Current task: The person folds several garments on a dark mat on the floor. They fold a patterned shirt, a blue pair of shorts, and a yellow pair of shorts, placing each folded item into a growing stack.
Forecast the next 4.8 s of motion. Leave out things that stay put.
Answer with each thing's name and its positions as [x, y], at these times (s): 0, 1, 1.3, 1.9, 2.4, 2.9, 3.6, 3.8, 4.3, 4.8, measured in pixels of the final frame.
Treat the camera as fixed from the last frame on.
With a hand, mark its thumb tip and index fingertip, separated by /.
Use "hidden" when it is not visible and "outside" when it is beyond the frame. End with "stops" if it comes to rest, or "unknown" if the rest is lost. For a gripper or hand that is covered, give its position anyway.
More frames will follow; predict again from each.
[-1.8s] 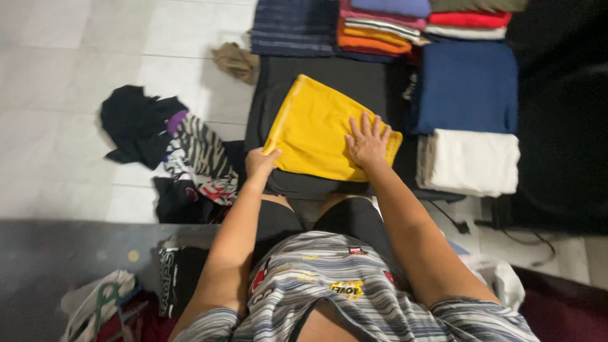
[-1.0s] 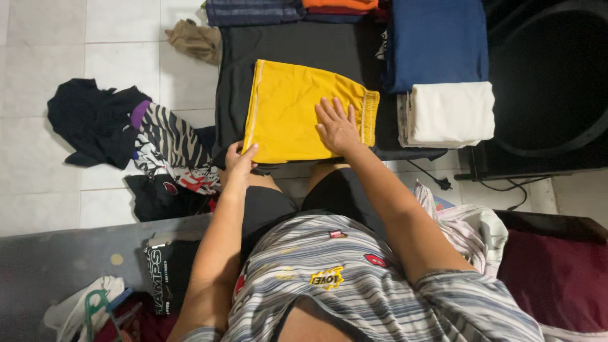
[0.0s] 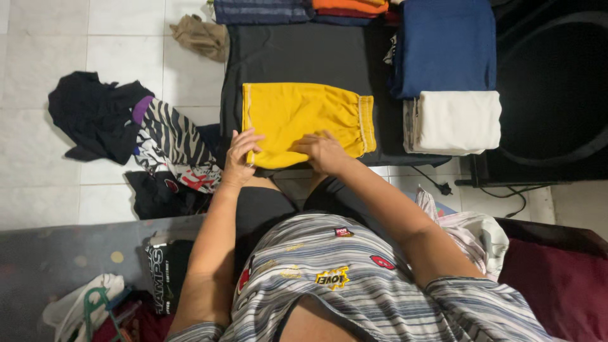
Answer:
yellow shorts: [304, 123] [297, 117] [294, 116] [295, 117] [292, 114] [293, 115] [295, 119] [295, 119] [293, 120] [310, 114]
left hand: [259, 151]/[256, 150] [250, 116]/[241, 122] [259, 126]/[256, 116] [305, 137]/[300, 115] [301, 136]/[292, 114] [302, 135]/[288, 111] [251, 131]/[224, 124] [251, 135]/[227, 133] [244, 134]/[241, 132] [299, 131]/[296, 121]
right hand: [314, 159]/[298, 148] [288, 143]/[280, 124] [279, 146]/[273, 125] [349, 151]/[360, 137] [349, 128]/[356, 120] [338, 130]/[354, 115] [286, 140]/[277, 121] [287, 140]/[278, 120] [282, 136]/[276, 117] [287, 146]/[283, 122]

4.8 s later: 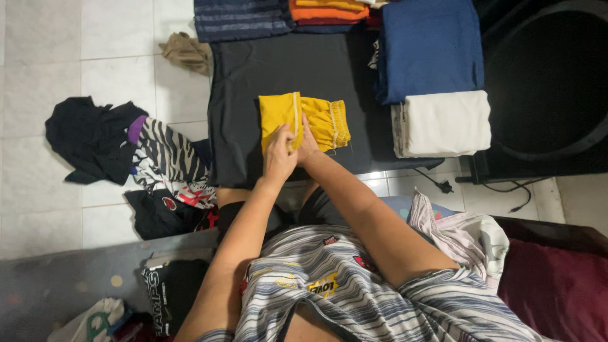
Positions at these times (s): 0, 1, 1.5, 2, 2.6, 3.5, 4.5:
yellow shorts: [302, 123] [304, 126] [303, 130] [301, 130] [289, 126] stops
left hand: [292, 141]/[288, 132] [284, 152]/[288, 125] [280, 130]/[276, 114] [299, 131]/[290, 108] [296, 130]/[286, 107] [298, 139]/[288, 126] [283, 130]/[280, 117]
right hand: [280, 154]/[276, 129] [293, 112]/[293, 114] [291, 118]/[296, 111] [339, 152]/[355, 144] [307, 141]/[317, 126] [315, 130]/[331, 126] [311, 134]/[326, 126]

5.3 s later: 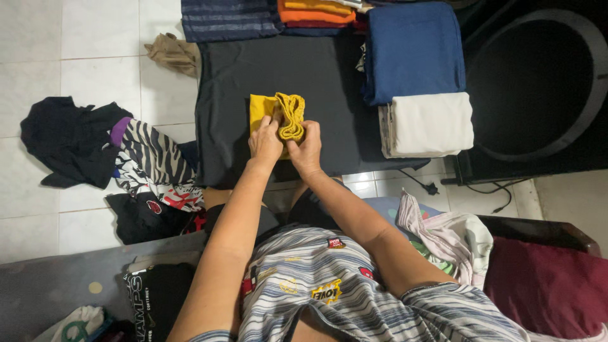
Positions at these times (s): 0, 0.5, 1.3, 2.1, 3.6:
yellow shorts: [277, 123] [284, 123] [283, 121] [276, 125] [266, 139]
left hand: [278, 129]/[279, 117] [268, 124]/[260, 110] [272, 125]/[276, 120] [277, 131]/[273, 123] [274, 113]/[278, 104]
right hand: [291, 136]/[303, 125] [304, 129]/[318, 126] [303, 129]/[316, 126] [286, 144]/[282, 123] [273, 163]/[267, 155]

